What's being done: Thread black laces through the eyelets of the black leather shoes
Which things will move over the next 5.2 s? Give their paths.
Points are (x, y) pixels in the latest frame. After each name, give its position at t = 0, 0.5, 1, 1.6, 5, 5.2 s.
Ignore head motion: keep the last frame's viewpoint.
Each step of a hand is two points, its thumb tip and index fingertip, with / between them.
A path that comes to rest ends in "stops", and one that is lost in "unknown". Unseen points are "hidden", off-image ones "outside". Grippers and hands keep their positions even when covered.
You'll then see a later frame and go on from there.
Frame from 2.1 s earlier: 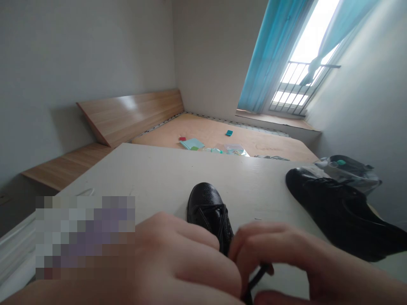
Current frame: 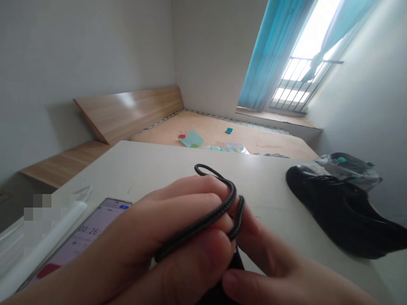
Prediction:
black leather shoe: (230, 273) (213, 270) (214, 264) (215, 254) (224, 264) (221, 255)
black shoelace: hidden hidden (209, 188) (210, 181) (255, 252) (255, 252)
black insole: hidden hidden hidden hidden (255, 169) (241, 178)
right hand: (219, 289)/(201, 208) (210, 244)/(195, 228) (213, 244)/(198, 220) (221, 252)/(194, 209) (287, 155)/(275, 167) (258, 219)/(237, 200)

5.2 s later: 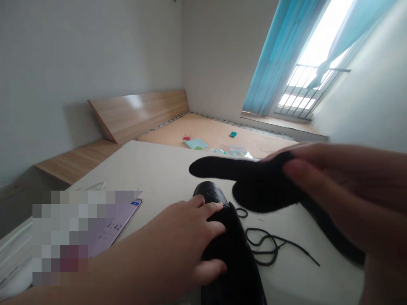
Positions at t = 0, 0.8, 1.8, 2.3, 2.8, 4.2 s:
black leather shoe: (230, 250) hidden (209, 272) (210, 279) (208, 283) (209, 251)
black shoelace: (267, 246) (267, 246) (262, 247) (298, 218) hidden (200, 185)
black insole: (254, 178) (232, 234) (233, 237) (233, 237) (233, 237) (230, 224)
right hand: (271, 212)/(249, 198) (242, 248)/(214, 234) (248, 256)/(233, 217) (284, 182)/(290, 198) unknown

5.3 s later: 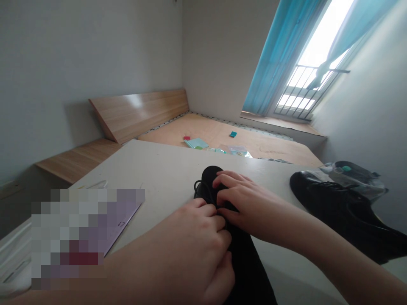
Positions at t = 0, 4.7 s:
black leather shoe: (237, 267) (152, 148)
black leather shoe: (347, 219) (225, 238)
black insole: (238, 237) (146, 129)
left hand: (230, 259)/(224, 262) (224, 239)/(221, 216)
right hand: (221, 210)/(223, 216) (236, 291)/(243, 292)

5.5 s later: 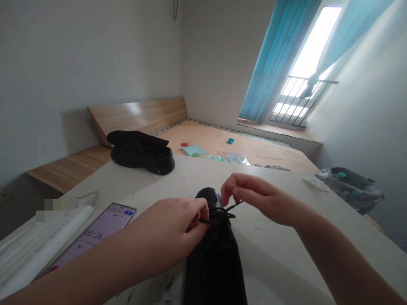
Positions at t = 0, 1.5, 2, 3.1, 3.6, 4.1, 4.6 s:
black leather shoe: (215, 250) (218, 258) (216, 257) stops
black shoelace: (220, 214) (248, 250) (222, 215) (227, 231) (225, 211) (221, 225) (228, 230)
left hand: (210, 222)/(203, 231) (215, 235)/(219, 228) (226, 226)/(221, 234) (221, 232)/(221, 236) (217, 185)/(218, 216) (218, 209)/(206, 238) (210, 227)/(214, 226)
right hand: (228, 190)/(230, 201) (259, 252)/(248, 264) (228, 244)/(226, 239) (225, 220)/(224, 225) (228, 232)/(226, 232) (222, 229)/(236, 234) (232, 214)/(235, 220)

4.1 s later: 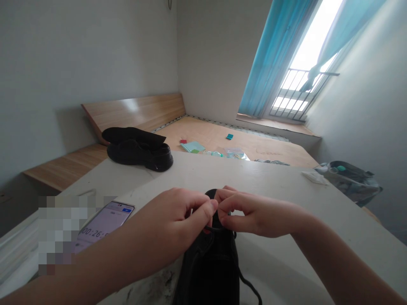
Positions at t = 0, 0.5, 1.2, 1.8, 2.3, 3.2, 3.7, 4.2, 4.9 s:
black shoelace: (219, 220) (227, 225) (231, 207) (229, 223) (233, 208) (241, 183) (241, 236) (212, 230) (224, 210)
left hand: (216, 205)/(204, 234) (208, 223)/(213, 221) (200, 222)/(201, 230) (219, 205)/(207, 223) unknown
right hand: (221, 224)/(235, 230) (231, 209)/(235, 215) (237, 193)/(253, 217) (230, 220)/(241, 237) (228, 219)/(232, 227) (250, 171)/(260, 197) (245, 241)/(241, 254) (218, 214)/(223, 219) (241, 210)/(251, 217)

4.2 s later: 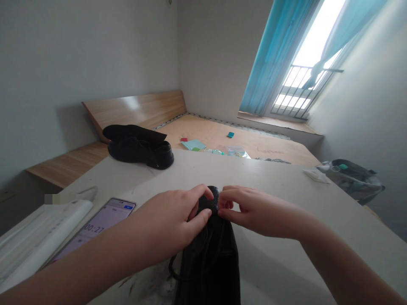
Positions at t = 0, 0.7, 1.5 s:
black shoelace: (213, 227) (226, 208) (245, 153)
left hand: (211, 212)/(211, 208) (191, 219)/(181, 230) (209, 177)/(203, 200)
right hand: (219, 211)/(224, 216) (243, 208)/(253, 215) (288, 136)/(302, 150)

